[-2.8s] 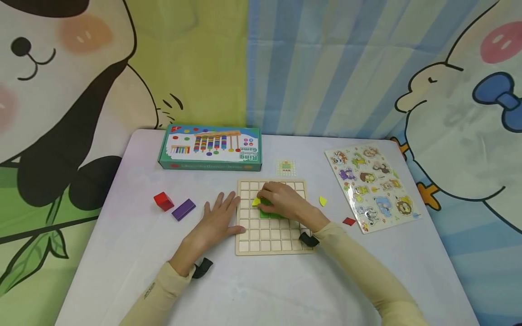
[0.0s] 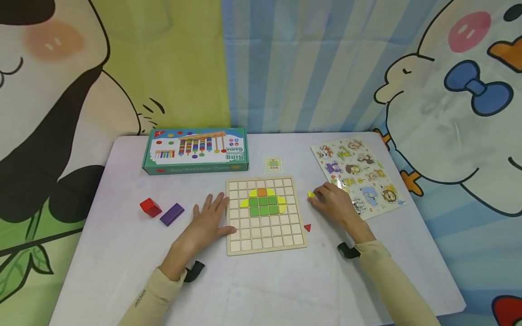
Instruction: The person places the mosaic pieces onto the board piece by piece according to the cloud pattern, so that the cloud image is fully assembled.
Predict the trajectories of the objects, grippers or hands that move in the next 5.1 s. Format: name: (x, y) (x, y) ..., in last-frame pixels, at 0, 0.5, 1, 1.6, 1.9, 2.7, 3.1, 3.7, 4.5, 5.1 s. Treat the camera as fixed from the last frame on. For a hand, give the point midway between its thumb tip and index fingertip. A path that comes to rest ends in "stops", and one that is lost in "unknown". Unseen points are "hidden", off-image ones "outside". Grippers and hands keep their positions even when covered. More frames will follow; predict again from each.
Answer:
yellow quarter-circle mosaic piece: (311, 195) (308, 193) (290, 188) (259, 196) (247, 206) (245, 211) stops
right hand: (310, 198) (308, 196) (289, 191) (259, 198) (247, 208) (242, 215) (243, 214) (257, 203) (311, 203) (332, 214)

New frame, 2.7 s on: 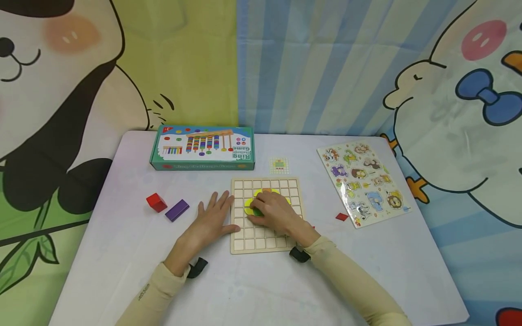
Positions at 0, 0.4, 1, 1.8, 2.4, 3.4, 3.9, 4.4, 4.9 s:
red triangle mosaic piece: (339, 216) (339, 216) (339, 216) (341, 216) (342, 216) (318, 202) (278, 204) (262, 220) (260, 222)
right hand: (247, 214) (248, 213) (262, 203) (316, 205) (337, 218) (317, 205) (275, 208) (259, 221) (258, 223)

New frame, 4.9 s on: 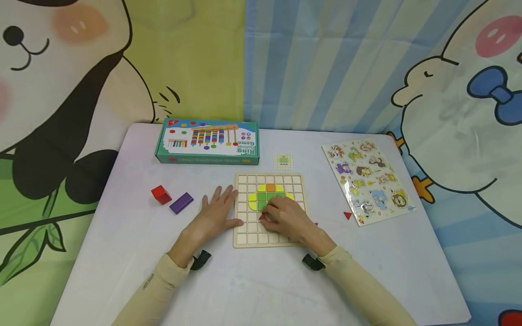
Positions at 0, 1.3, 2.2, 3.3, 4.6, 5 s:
red triangle mosaic piece: (347, 215) hidden (348, 215) (346, 216) (276, 212) (272, 217)
right hand: (260, 218) (310, 200) (348, 219) (347, 219) (273, 215) (270, 219)

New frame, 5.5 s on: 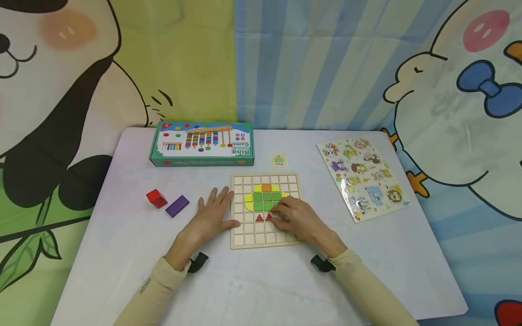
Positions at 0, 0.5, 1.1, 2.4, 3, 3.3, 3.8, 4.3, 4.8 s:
red triangle mosaic piece: (311, 224) (311, 224) (311, 224) (314, 223) (315, 223) (315, 222) (309, 213) (287, 208) (280, 214)
right hand: (270, 218) (301, 205) (317, 220) (313, 226) (312, 226) (312, 226) (306, 217) (284, 213) (275, 217)

